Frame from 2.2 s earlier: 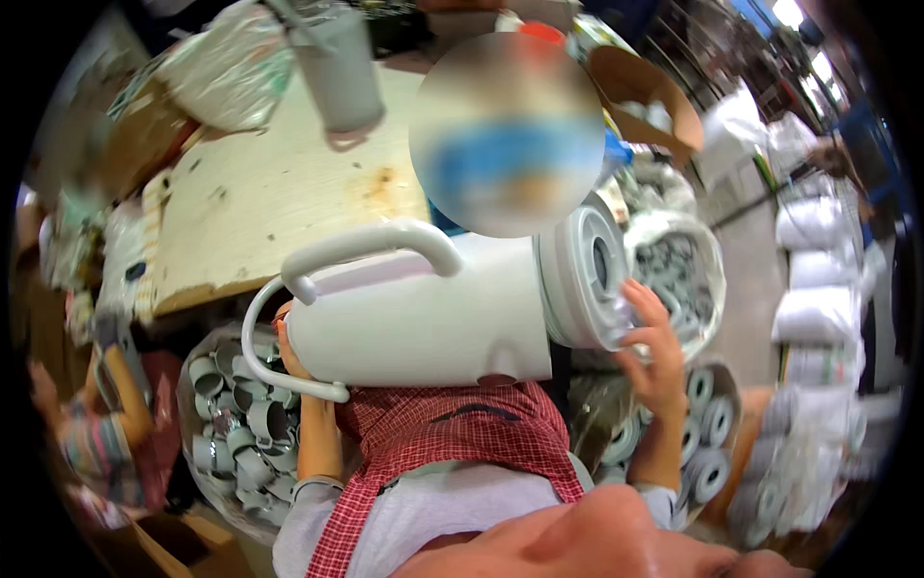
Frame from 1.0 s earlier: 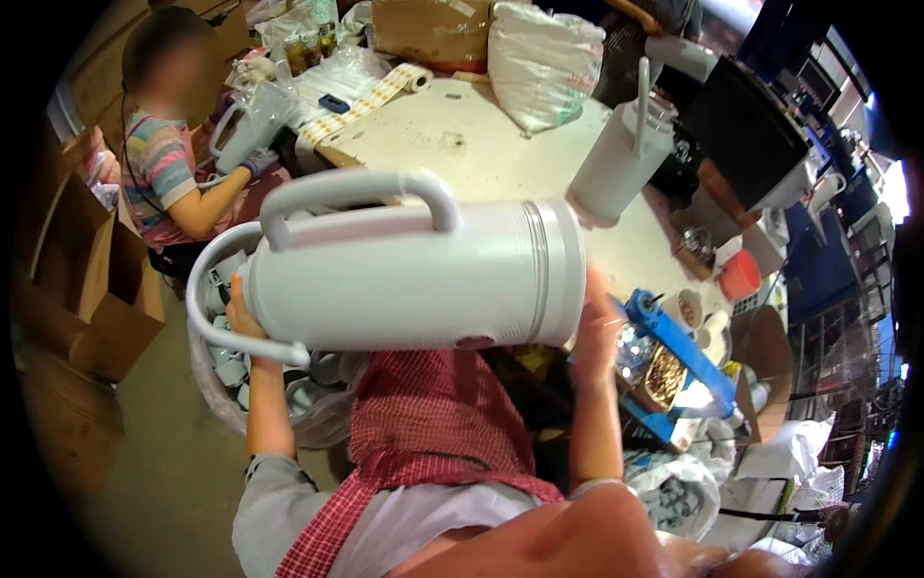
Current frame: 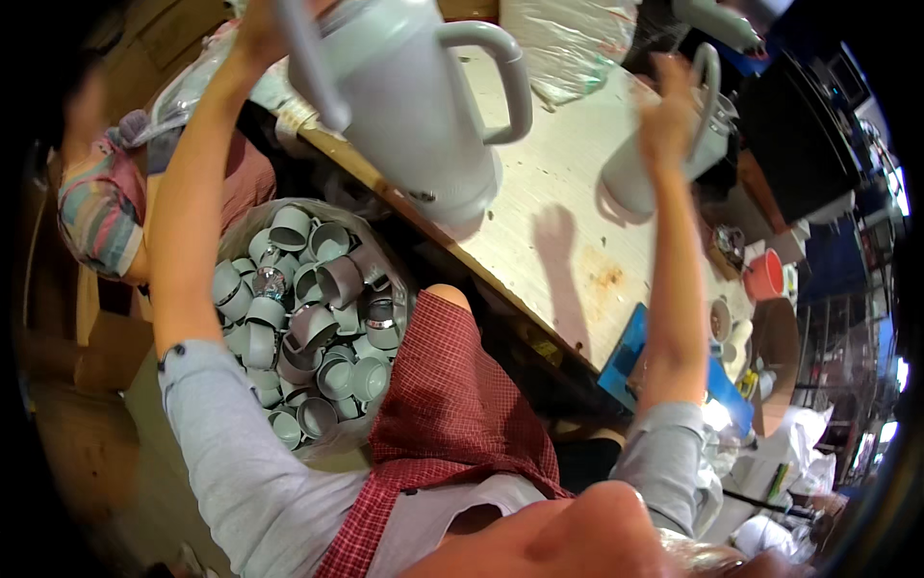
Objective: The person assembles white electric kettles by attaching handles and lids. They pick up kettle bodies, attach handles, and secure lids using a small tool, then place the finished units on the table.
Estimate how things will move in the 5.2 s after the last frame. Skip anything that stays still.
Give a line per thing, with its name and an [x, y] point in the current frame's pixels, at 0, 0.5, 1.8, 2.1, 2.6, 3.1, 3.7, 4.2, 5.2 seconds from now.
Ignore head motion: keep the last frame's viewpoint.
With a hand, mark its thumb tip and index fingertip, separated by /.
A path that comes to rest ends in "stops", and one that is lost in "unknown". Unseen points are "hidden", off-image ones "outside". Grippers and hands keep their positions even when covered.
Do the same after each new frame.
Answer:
white kettle body with side handle: [411, 108] [425, 91] [425, 91] [425, 91] [425, 91] [425, 91] hidden hidden hidden
round gray kettle base cap: [469, 199] [419, 157] [419, 157] [419, 157] [419, 157] [419, 157] hidden hidden hidden
white kettle body with carry handle: [642, 166] [614, 177] [497, 370] [492, 363] [470, 329] [453, 260] [446, 256] [501, 277] [503, 279]
left hand: outside/[312, 12] [413, 3]/outside [529, 297]/[536, 273] [428, 279]/[445, 259] [359, 260]/[381, 235] [313, 233]/[334, 207] [329, 259]/[356, 237] [362, 251]/[381, 233] [364, 255]/[384, 239]
right hand: [636, 82]/[661, 66] [805, 140]/[762, 118] [678, 403]/[685, 391] [707, 386]/[707, 380] [703, 337]/[703, 337] [700, 333]/[699, 329] [650, 384]/[651, 379] [659, 382]/[658, 376] [663, 383]/[665, 375]

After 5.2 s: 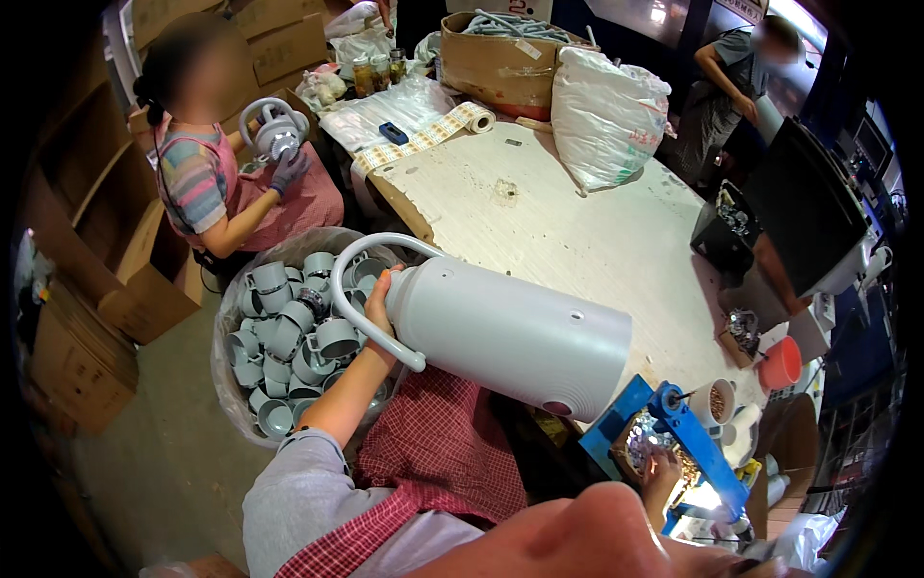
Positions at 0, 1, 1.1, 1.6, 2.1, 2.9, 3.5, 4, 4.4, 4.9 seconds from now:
white kettle body with carry handle: [508, 335] [498, 338] [502, 340] [506, 343] [492, 334] [512, 347] [501, 343] [509, 348] [526, 337] [633, 385]
left hand: [385, 274]/[405, 268] [376, 279]/[397, 275] [379, 279]/[400, 275] [382, 273]/[404, 269] [379, 273]/[408, 268] [392, 278]/[412, 275] [382, 279]/[404, 276] [383, 280]/[406, 275] [365, 273]/[388, 262] [515, 276]/[531, 284]
right hand: [652, 458]/[655, 449] [704, 449]/[710, 438] [712, 446]/[719, 435] [714, 423]/[724, 411] [689, 399]/[699, 385] [683, 400]/[691, 393] [690, 428]/[715, 406] [618, 438]/[637, 415] [607, 407]/[613, 391] [668, 475]/[671, 466]

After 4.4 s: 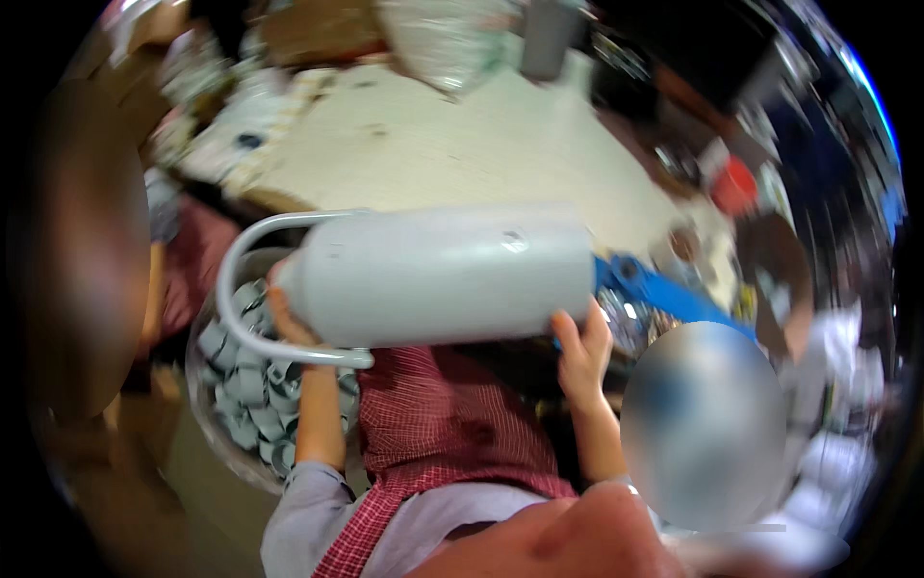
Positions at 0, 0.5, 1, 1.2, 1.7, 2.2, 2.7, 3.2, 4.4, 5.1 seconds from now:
white kettle body with carry handle: [440, 275] [580, 271] [657, 299] [657, 295] [647, 312] [623, 296] [626, 294] [664, 305] [656, 300] [650, 293]
gray curved side handle: hidden hidden hidden hidden hidden [673, 472] [726, 479] [746, 403] [694, 256] [674, 265]
left hand: [268, 294]/[286, 269] [403, 219]/[426, 216] [543, 261]/[553, 262] [548, 255]/[559, 253] [513, 252]/[522, 265] [511, 214]/[523, 226] [519, 211]/[533, 221] [578, 244]/[568, 262] [600, 275]/[593, 254] [596, 291]/[581, 273]
right hand: [557, 311]/[557, 291] [661, 348]/[660, 337] [740, 376]/[728, 361] [740, 373]/[728, 359] [715, 378]/[710, 376] [671, 476]/[677, 473] [716, 485]/[734, 472] [745, 401]/[761, 377] [691, 271]/[692, 240] [669, 277]/[670, 249]

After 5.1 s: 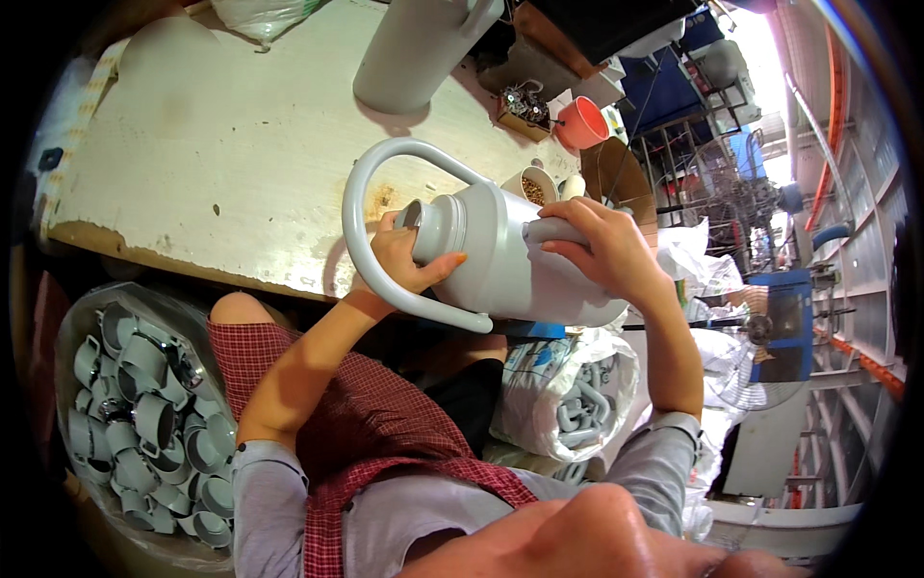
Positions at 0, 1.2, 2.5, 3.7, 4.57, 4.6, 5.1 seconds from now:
white kettle body with carry handle: [527, 260] [517, 250] [276, 244] [313, 271] [317, 283] [317, 283] [312, 290]
gray curved side handle: [556, 231] [556, 229] [183, 125] [251, 161] [262, 173] [262, 174] [248, 178]
left hand: [460, 263]/[435, 242] [464, 269]/[446, 240] [109, 337]/[128, 303] [134, 324]/[160, 302] [132, 327]/[165, 305] [133, 327]/[166, 306] [130, 337]/[161, 312]
right hand: [552, 245]/[550, 215] [545, 247]/[550, 219] [543, 294]/[543, 290] [526, 235]/[527, 224] [525, 235]/[530, 230] [524, 237]/[530, 231] [529, 257]/[541, 237]

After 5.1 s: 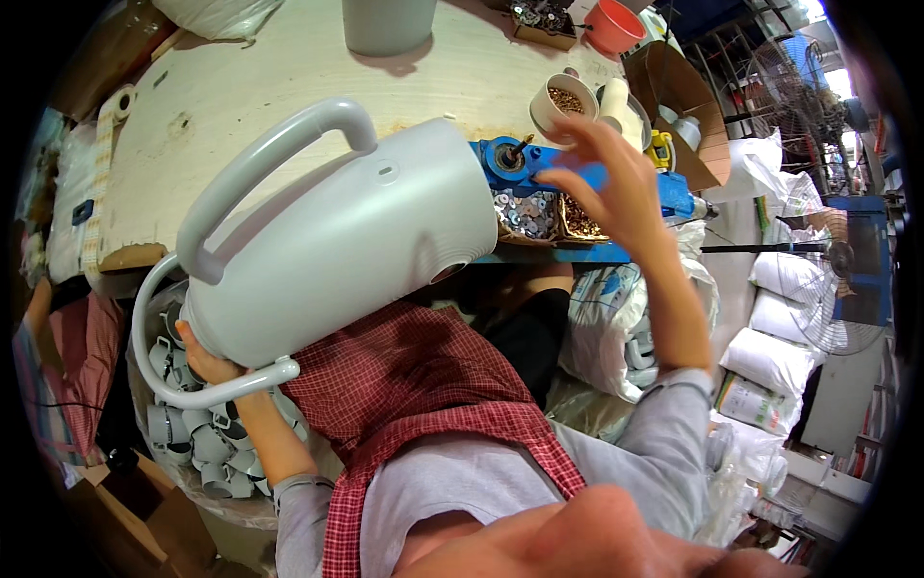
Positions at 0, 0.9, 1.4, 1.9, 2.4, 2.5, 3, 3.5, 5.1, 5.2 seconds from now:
white kettle body with carry handle: [344, 246] [350, 234] [366, 220] [431, 195] [417, 198] [418, 200] [415, 209] [410, 216] [326, 281] [339, 314]
gray curved side handle: [257, 159] [271, 142] [274, 127] [392, 125] [406, 110] [422, 120] [429, 131] [416, 129] [223, 213] [250, 263]
round gray kettle base cap: hidden hidden hidden hidden hidden hidden hidden hidden [683, 392] [604, 332]
left hand: [174, 327]/[202, 298] [178, 308]/[205, 285] [170, 289]/[199, 260] [229, 223]/[268, 206] [220, 230]/[261, 242] [221, 227]/[259, 244] [224, 222]/[261, 247] [230, 232]/[255, 240] [186, 365]/[203, 333] [201, 390]/[214, 361]
right hand: [548, 174]/[559, 148] [569, 147]/[567, 136] [569, 178]/[575, 153] [600, 202]/[597, 199] [538, 111]/[533, 59] [534, 125]/[526, 74] [541, 146]/[537, 108] [531, 148]/[531, 107] [689, 414]/[696, 403] [617, 381]/[638, 352]

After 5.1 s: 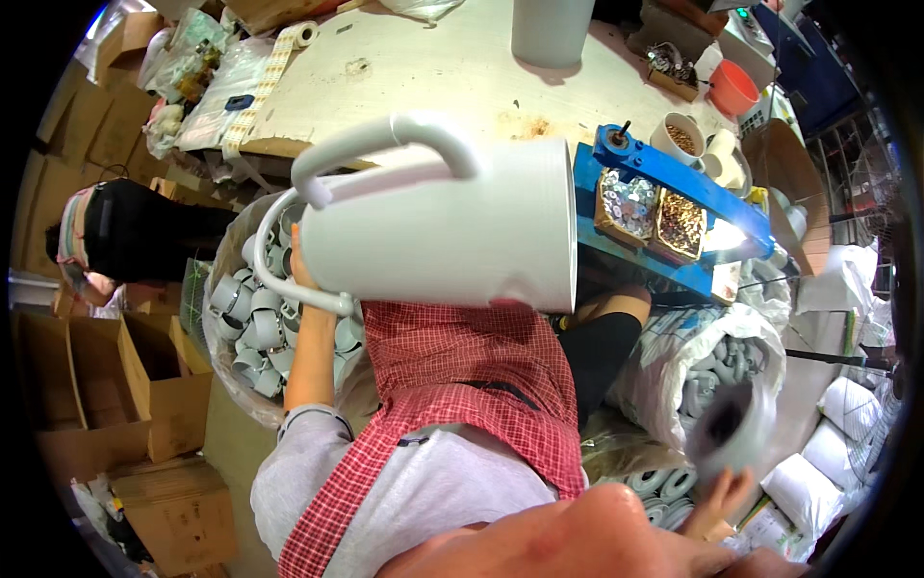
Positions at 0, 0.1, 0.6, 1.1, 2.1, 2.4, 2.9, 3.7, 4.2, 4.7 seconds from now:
white kettle body with carry handle: [440, 228] [441, 257] [400, 255] [341, 172] [297, 57] stops
gray curved side handle: [378, 134] [386, 180] [333, 179] [268, 104] [333, 17] stops
round gray kettle base cap: [729, 431] [668, 316] [538, 215] [492, 83] [329, 105] stops
white kettle body with carry handle: [550, 29] [550, 29] [550, 29] [550, 29] [476, 85] [491, 265] [516, 266] [481, 234] [486, 230] [485, 240]
left hand: [294, 230]/[321, 215] [295, 253]/[319, 238] [266, 286]/[290, 274] [189, 265]/[212, 249] [247, 6]/outside [432, 149]/[481, 162] [450, 151]/[489, 160] [411, 152]/[452, 157] [414, 148]/[454, 156] [399, 159]/[441, 159]
right hand: [726, 473]/[736, 463] [669, 382]/[696, 358] [504, 311]/[536, 231] [468, 128]/[482, 95] outside [513, 133]/[515, 110] [674, 231]/[675, 224] [627, 132]/[632, 126] [619, 129]/[629, 128] [642, 218]/[639, 198]

